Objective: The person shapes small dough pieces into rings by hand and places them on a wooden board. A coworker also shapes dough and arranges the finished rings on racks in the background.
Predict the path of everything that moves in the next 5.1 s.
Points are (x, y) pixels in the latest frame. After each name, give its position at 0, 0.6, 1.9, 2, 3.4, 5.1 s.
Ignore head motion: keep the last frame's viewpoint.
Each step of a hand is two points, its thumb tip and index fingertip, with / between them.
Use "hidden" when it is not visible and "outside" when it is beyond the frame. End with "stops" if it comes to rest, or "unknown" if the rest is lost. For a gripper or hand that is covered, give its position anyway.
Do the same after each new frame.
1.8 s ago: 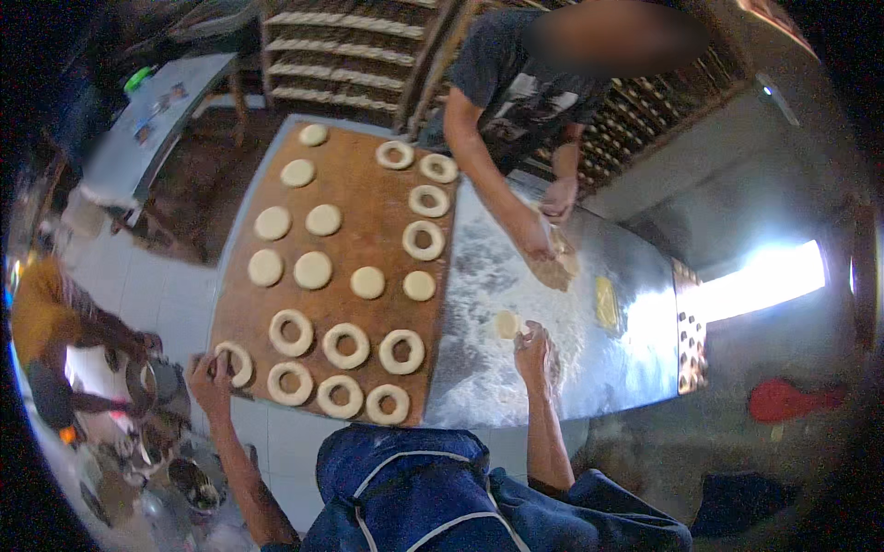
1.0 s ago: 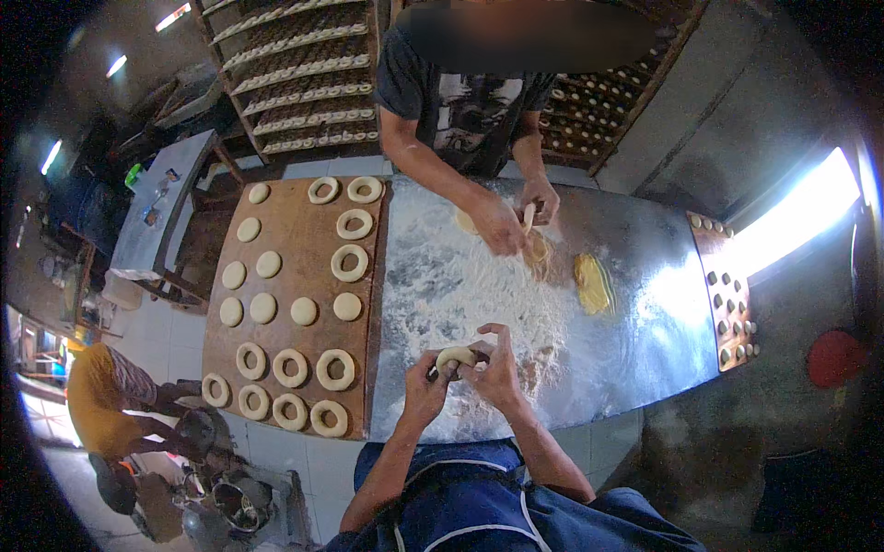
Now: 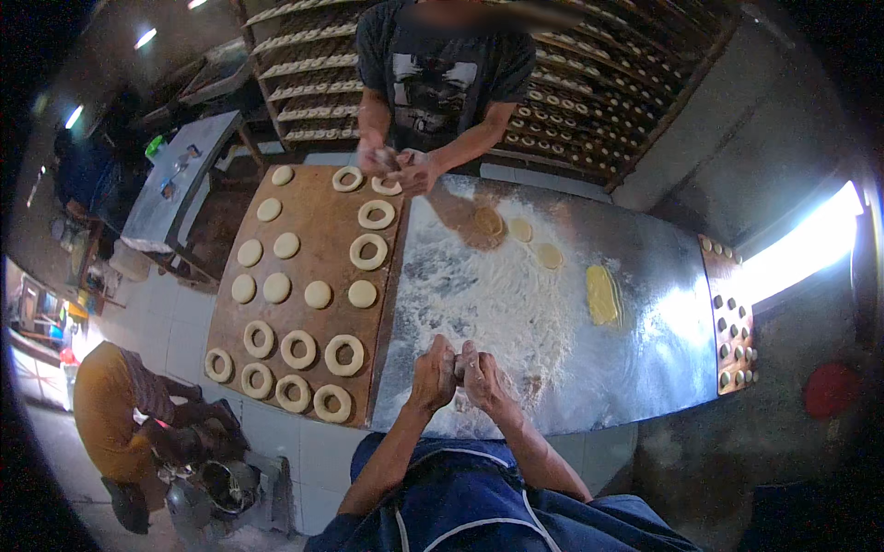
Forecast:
pale dough piece: (459, 367) (370, 363) (227, 337) (224, 331) stops
pale dough piece: (362, 293) (362, 293) (357, 296) (368, 301) (497, 344) (445, 359)
left hand: (444, 350)/(447, 353) (341, 342)/(356, 351) (233, 337)/(224, 333) (228, 327)/(218, 321) (495, 346)/(493, 337) (424, 331)/(430, 345)
right hand: (460, 358)/(455, 351) (387, 358)/(387, 358) (347, 304)/(354, 280) (368, 303)/(373, 281) (502, 357)/(515, 330) (449, 376)/(444, 352)

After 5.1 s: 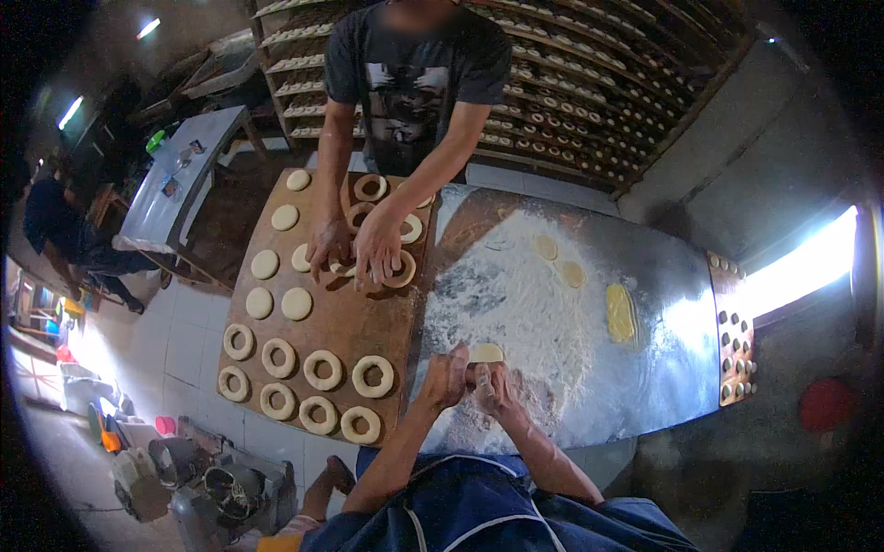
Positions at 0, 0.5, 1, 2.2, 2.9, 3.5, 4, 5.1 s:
pale dough piece: (470, 373) (391, 316) stops
pale dough piece: (485, 355) (485, 355) (480, 357) (518, 377) (473, 375) (406, 369) (344, 337) (343, 308)
pale dough piece: (296, 304) (296, 304) (296, 304) (296, 304) (296, 304) (296, 304) (296, 304) (296, 340)
left hand: (450, 345)/(455, 359) (370, 302)/(367, 310) (419, 324)/(408, 318) (494, 359)/(491, 354) (458, 353)/(463, 360) (398, 345)/(406, 356) (315, 313)/(333, 329) (270, 301)/(262, 296)
right hand: (470, 387)/(467, 364) (403, 329)/(418, 303) (491, 361)/(497, 348) (521, 356)/(502, 365) (474, 381)/(476, 361) (416, 378)/(414, 366) (348, 339)/(354, 331) (310, 337)/(307, 315)

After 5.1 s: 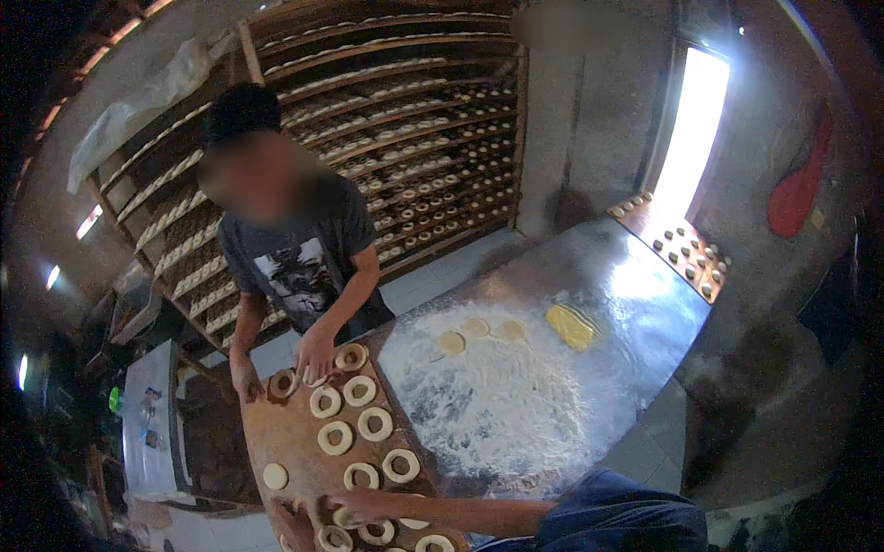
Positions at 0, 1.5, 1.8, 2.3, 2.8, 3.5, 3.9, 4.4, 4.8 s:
pale dough piece: (345, 516) (546, 419) (531, 434) (492, 458) (421, 498) (324, 490) (341, 487) (330, 494) (330, 494)
pale dough piece: (492, 449) (492, 449) (492, 449) (492, 449) (492, 449) (492, 449) (492, 449) (504, 451) (522, 442)
left hand: (306, 497)/(296, 496) (516, 423)/(518, 417) (510, 433)/(516, 437) (468, 452)/(478, 461) (393, 488)/(406, 491) (302, 492)/(316, 495) (335, 491)/(326, 489) (461, 472)/(452, 465) (523, 450)/(518, 446)
right hand: (355, 508)/(342, 493) (540, 408)/(528, 422) (526, 420)/(525, 438) (501, 461)/(490, 448) (431, 494)/(422, 480) (341, 502)/(339, 479) (470, 458)/(466, 431) (511, 449)/(516, 438) (530, 447)/(533, 421)

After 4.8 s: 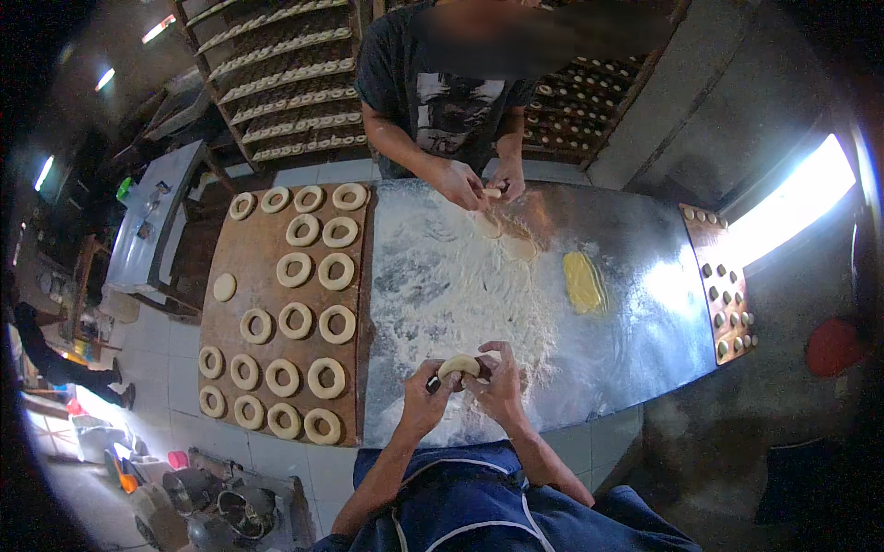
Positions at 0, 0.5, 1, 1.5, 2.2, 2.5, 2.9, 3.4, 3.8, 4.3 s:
pale dough piece: (459, 366) (489, 376) (488, 370) (454, 370) (387, 370) (302, 360) (262, 351) (232, 327) (238, 328) (218, 327)
pale dough piece: (224, 287) (224, 287) (224, 287) (224, 287) (224, 287) (224, 287) (224, 287) (224, 287) (236, 292) (336, 314)
left hand: (455, 374)/(454, 367) (486, 390)/(478, 352) (483, 369)/(473, 362) (434, 348)/(439, 364) (355, 349)/(374, 355) (275, 350)/(291, 350) (244, 337)/(257, 347) (214, 321)/(215, 328) (232, 322)/(225, 318) (231, 348)/(228, 345)
right hand: (464, 375)/(482, 350) (501, 357)/(488, 353) (497, 349)/(488, 375) (460, 347)/(451, 366) (396, 375)/(392, 359) (306, 356)/(322, 356) (251, 344)/(275, 348) (237, 320)/(239, 298) (248, 293)/(238, 278) (351, 319)/(358, 306)

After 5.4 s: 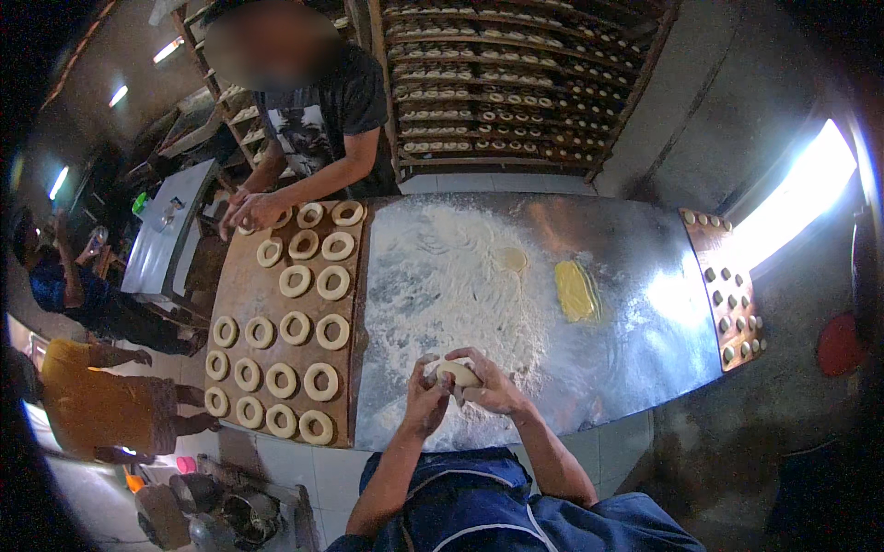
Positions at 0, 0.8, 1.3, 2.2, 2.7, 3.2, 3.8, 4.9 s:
pale dough piece: (456, 373) (413, 369) (319, 352) (222, 321) (227, 288) (226, 291) (214, 295) (214, 295)
left hand: (454, 382)/(443, 357) (400, 354)/(409, 357) (315, 343)/(334, 351) (231, 317)/(245, 321) (230, 288)/(227, 289) (243, 290)/(241, 278) (232, 309)/(219, 289) (284, 457)/(274, 452)
right hand: (459, 389)/(454, 357) (424, 367)/(427, 352) (335, 347)/(351, 354) (238, 314)/(253, 325) (255, 295)/(267, 268) (318, 370)/(323, 353) (426, 389)/(423, 375) (422, 414)/(419, 403)

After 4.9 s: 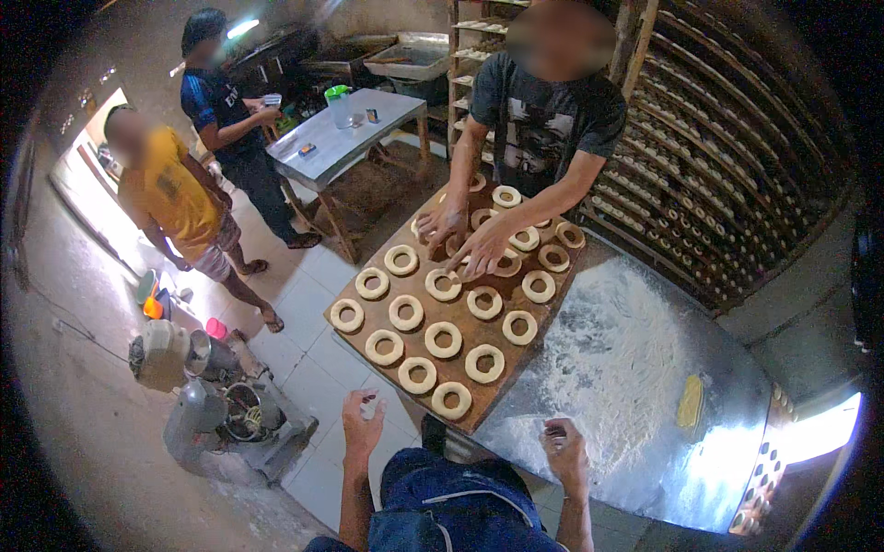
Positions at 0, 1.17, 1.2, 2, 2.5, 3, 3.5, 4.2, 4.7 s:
pale dough ring: (347, 315) (347, 315) (347, 315) (347, 315) (347, 315) (284, 262) hidden hidden hidden
pale dough piece: (372, 283) (372, 283) (372, 283) (372, 283) (372, 283) (325, 213) hidden hidden hidden
pale dough piece: (519, 327) (519, 327) (519, 327) (519, 327) (519, 327) (568, 232) hidden hidden hidden
pale dough piece: (483, 302) (483, 302) (483, 302) (483, 302) (483, 302) (503, 206) hidden hidden hidden
pale dough piece: (442, 284) (442, 284) (442, 284) (442, 284) (442, 284) (436, 191) hidden hidden hidden
pale dough piece: (401, 259) (401, 259) (401, 259) (401, 259) (401, 259) (367, 180) hidden hidden hidden
pale dough piece: (424, 228) (424, 228) (424, 228) (424, 228) (424, 228) (399, 151) hidden hidden hidden
brown wooden board: (467, 276) (467, 276) (467, 276) (467, 276) (471, 261) (477, 192) hidden hidden (811, 216)
round dough disc: hidden hidden hidden hidden hidden hidden (409, 355) (456, 398) (564, 417)
round dough disc: hidden hidden hidden hidden hidden hidden (449, 384) (493, 430) (601, 423)
left hand: (382, 404)/(376, 395) (394, 402)/(393, 399) (394, 403)/(393, 399) (386, 376)/(389, 377) (383, 374)/(385, 371) (328, 346)/(340, 306) (431, 304)/(442, 294) (467, 406)/(468, 389) (570, 431)/(575, 406)
right hand: (545, 436)/(548, 426) (519, 433)/(524, 423) (517, 432)/(522, 422) (497, 407)/(501, 407) (496, 403)/(500, 397) (566, 367)/(571, 334) (588, 325)/(572, 321) (487, 434)/(488, 419) (587, 423)/(594, 419)

